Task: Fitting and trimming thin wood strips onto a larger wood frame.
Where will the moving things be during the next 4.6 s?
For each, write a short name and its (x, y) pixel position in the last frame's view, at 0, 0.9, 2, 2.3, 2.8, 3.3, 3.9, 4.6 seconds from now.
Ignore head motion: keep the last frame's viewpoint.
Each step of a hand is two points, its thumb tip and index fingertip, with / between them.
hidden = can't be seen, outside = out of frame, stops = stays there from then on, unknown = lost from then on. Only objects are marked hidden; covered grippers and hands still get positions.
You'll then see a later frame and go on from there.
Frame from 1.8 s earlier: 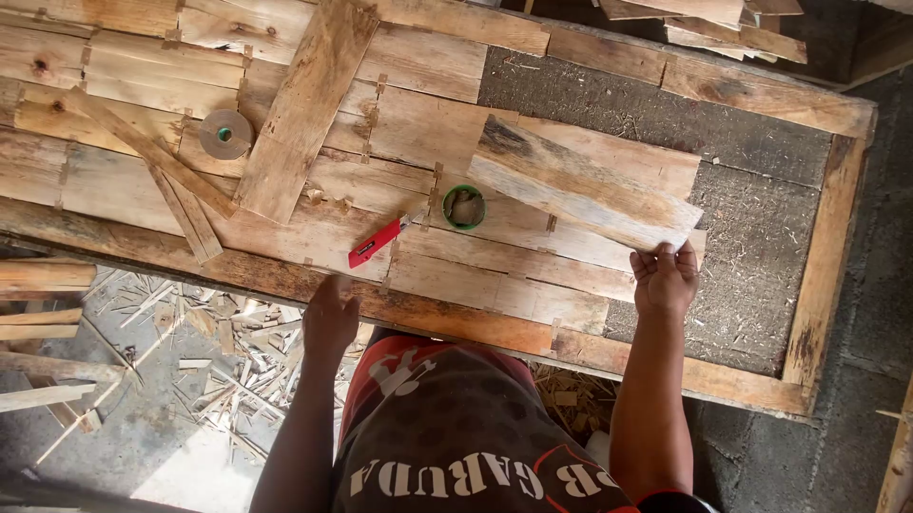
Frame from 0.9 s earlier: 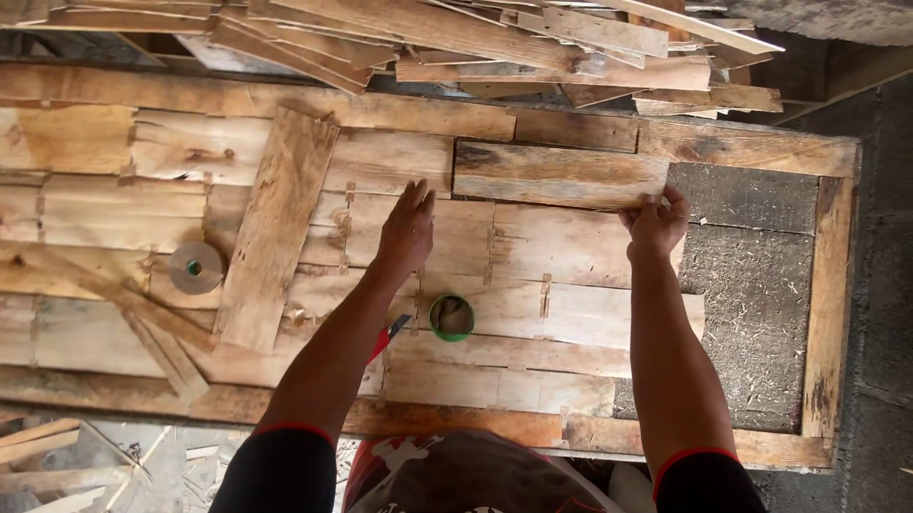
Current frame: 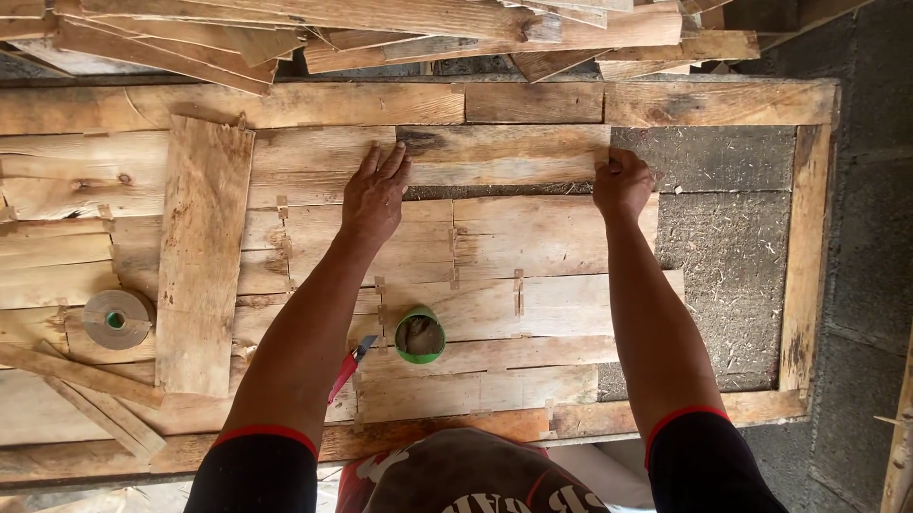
thin wood strip with gray streaks: (502, 155) (504, 158) (511, 177) (513, 175) (512, 173) stops
left hand: (400, 184)/(407, 156) (385, 182)/(407, 159) (383, 188)/(406, 166) (384, 192)/(408, 168) (407, 199)/(406, 160) (428, 213)/(404, 159) stops

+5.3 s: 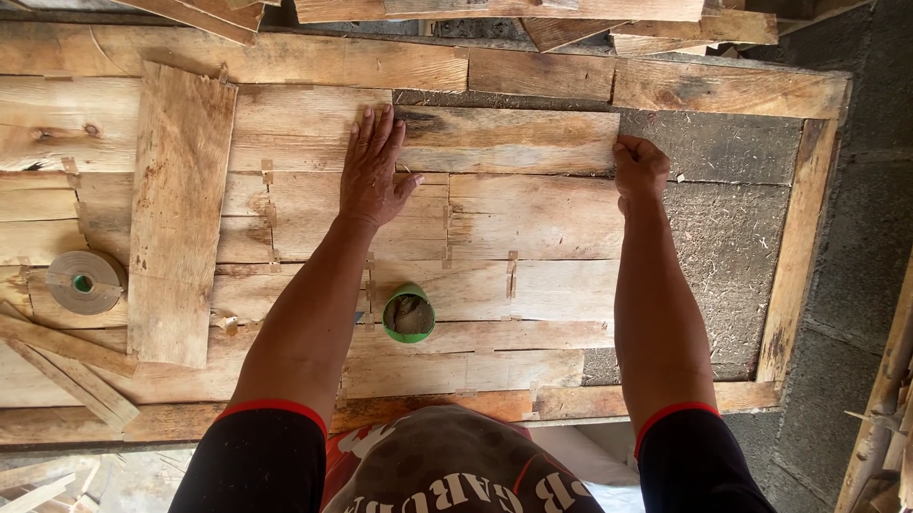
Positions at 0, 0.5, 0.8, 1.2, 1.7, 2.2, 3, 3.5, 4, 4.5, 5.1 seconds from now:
thin wood strip with gray streaks: (506, 140) (508, 141) (546, 131) (751, 114) (546, 159) (519, 149) (513, 148) stops
left hand: (422, 176)/(399, 118) (421, 177)/(385, 112) (423, 179)/(386, 118) (428, 175)/(391, 117) (425, 177)/(390, 118) (425, 177)/(402, 122) (424, 177)/(397, 155) (426, 177)/(403, 136) (425, 177)/(406, 137) (408, 162)/(409, 131) (408, 163)/(408, 133)
right hand: (615, 145)/(616, 139) (614, 145)/(617, 138) (665, 133)/(668, 127) outside (422, 123)/(430, 123) (605, 181)/(638, 169) (600, 170)/(619, 160) (614, 164)/(621, 151) stops

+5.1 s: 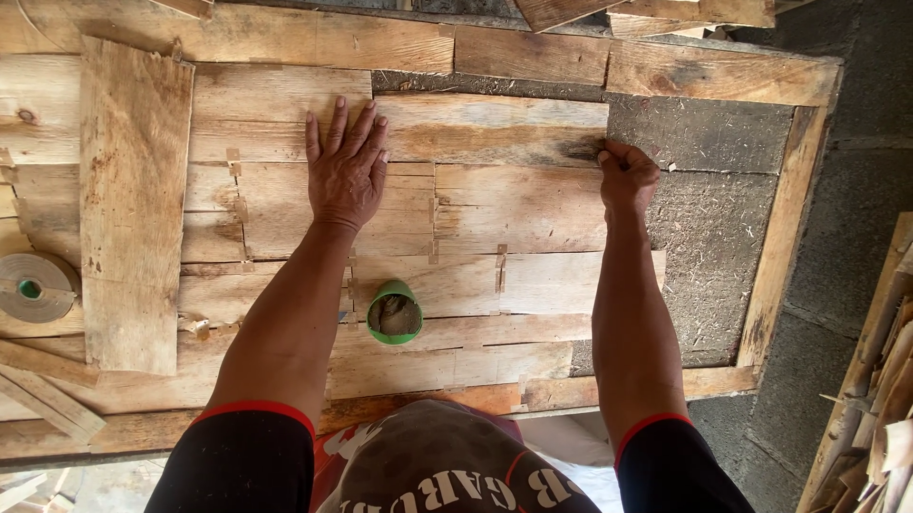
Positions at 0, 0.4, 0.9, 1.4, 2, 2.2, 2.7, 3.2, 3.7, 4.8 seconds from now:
thin wood strip with gray streaks: (491, 131) (492, 129) (495, 128) (495, 126) (490, 122) (489, 122) (485, 122) (477, 123) stops
red utility knife: hidden hidden hidden hidden hidden (330, 307) (330, 307) (312, 329) (294, 460) (479, 192)
left hand: (386, 150)/(385, 117) (386, 149)/(386, 114) (388, 151)/(387, 122) (379, 155)/(386, 120) (369, 147)/(380, 110) (359, 143)/(375, 106) (360, 130)/(370, 105) (350, 141)/(369, 104) (352, 140)/(366, 102) (341, 145)/(367, 105)
right hand: (602, 155)/(608, 142) (599, 152)/(607, 141) (601, 153)/(611, 142) (601, 153)/(612, 140) (586, 179)/(603, 155) (536, 232)/(552, 210) (337, 404)/(314, 391) (307, 376)/(303, 366) (314, 444)/(293, 441) (468, 240)/(486, 193)

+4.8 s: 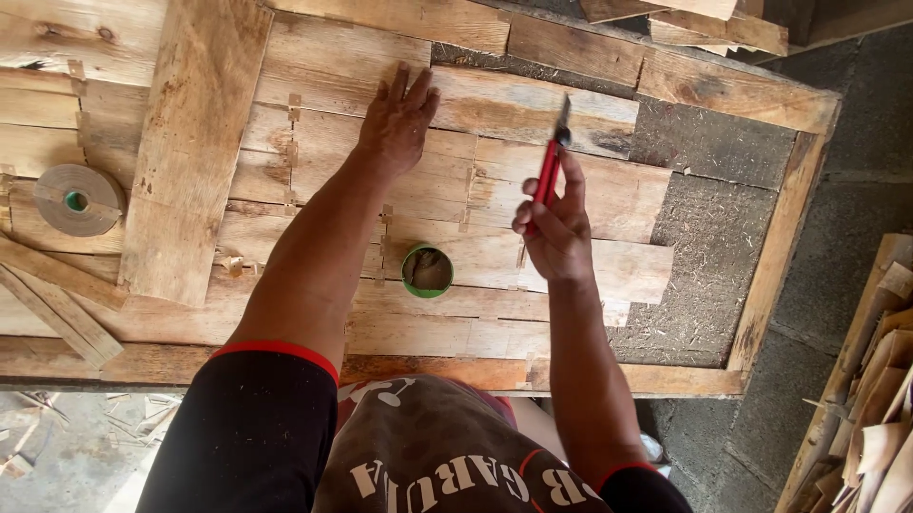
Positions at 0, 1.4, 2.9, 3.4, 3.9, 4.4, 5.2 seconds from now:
thin wood strip with gray streaks: (534, 111) (527, 100) (552, 134) (587, 181) (641, 234) (583, 321) (550, 285)
red utility knife: (549, 164) (480, 67) (529, 96) (575, 152) (678, 202) (636, 243) (579, 215)
left hand: (410, 119)/(438, 86) (409, 113)/(439, 80) (456, 281)/(418, 225) (544, 188)/(528, 165) (595, 205)/(588, 191) (577, 240)/(584, 191) (532, 332)/(552, 278)
right hand: (542, 202)/(565, 160) (518, 73)/(494, 59) (575, 118)/(551, 98) (621, 185)/(602, 165) (720, 273)/(731, 247) (657, 298)/(657, 265) (581, 272)/(595, 224)

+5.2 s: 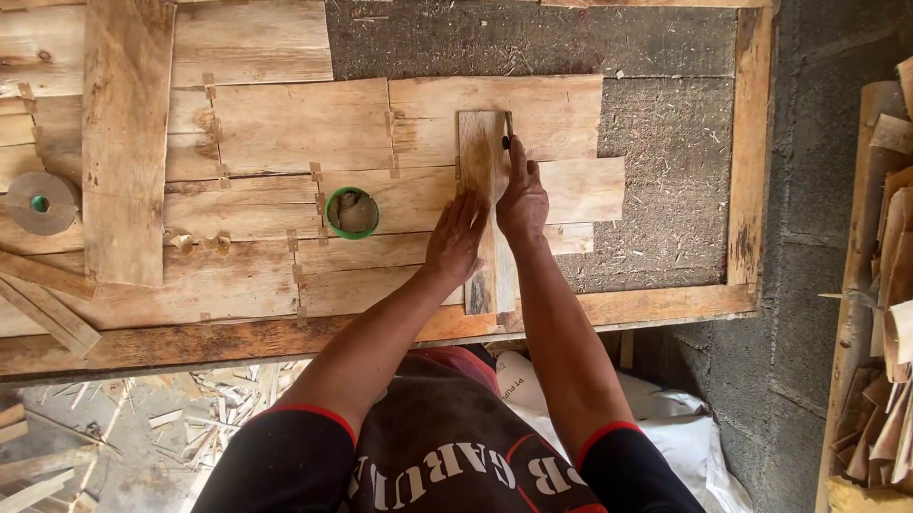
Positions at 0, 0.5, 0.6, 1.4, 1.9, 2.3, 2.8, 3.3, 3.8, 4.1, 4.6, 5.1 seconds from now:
red utility knife: (509, 140) (516, 142) (511, 143) (510, 137) (511, 138) (510, 145) (509, 147) (510, 155) (512, 164) (511, 168) (512, 179) (511, 188)
right hand: (522, 195)/(519, 138) (525, 180)/(527, 140) (519, 187)/(522, 143) (523, 192)/(520, 135) (521, 188)/(521, 137) (517, 192)/(521, 143) (520, 194)/(521, 147) (522, 201)/(520, 154) (518, 203)/(520, 161) (521, 204)/(520, 166) (523, 216)/(520, 180) (522, 223)/(518, 187)

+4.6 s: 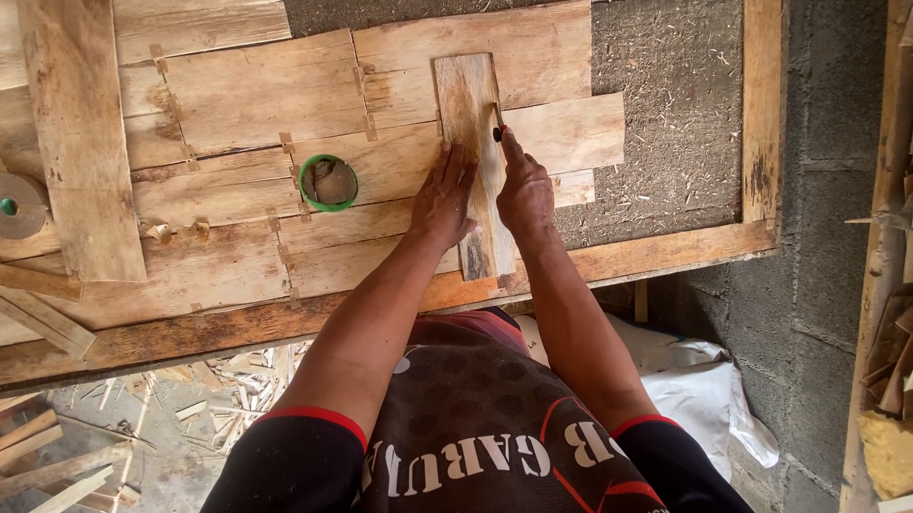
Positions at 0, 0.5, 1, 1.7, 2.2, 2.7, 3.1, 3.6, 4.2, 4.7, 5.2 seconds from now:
thin wood strip with gray streaks: (476, 165) (476, 165) (474, 162) (479, 164) (473, 126) stops
red utility knife: (501, 131) (501, 140) (503, 151) (507, 173) (506, 134) (497, 127) (500, 132) (501, 139) (505, 144) (504, 155) (504, 169)
right hand: (517, 170)/(509, 131) (517, 178)/(509, 139) (518, 191)/(512, 151) (523, 211)/(517, 173) (521, 181)/(516, 131) (516, 172)/(508, 124) (517, 175)/(509, 129) (517, 183)/(509, 139) (516, 185)/(513, 144) (517, 195)/(512, 154) (520, 209)/(515, 166)

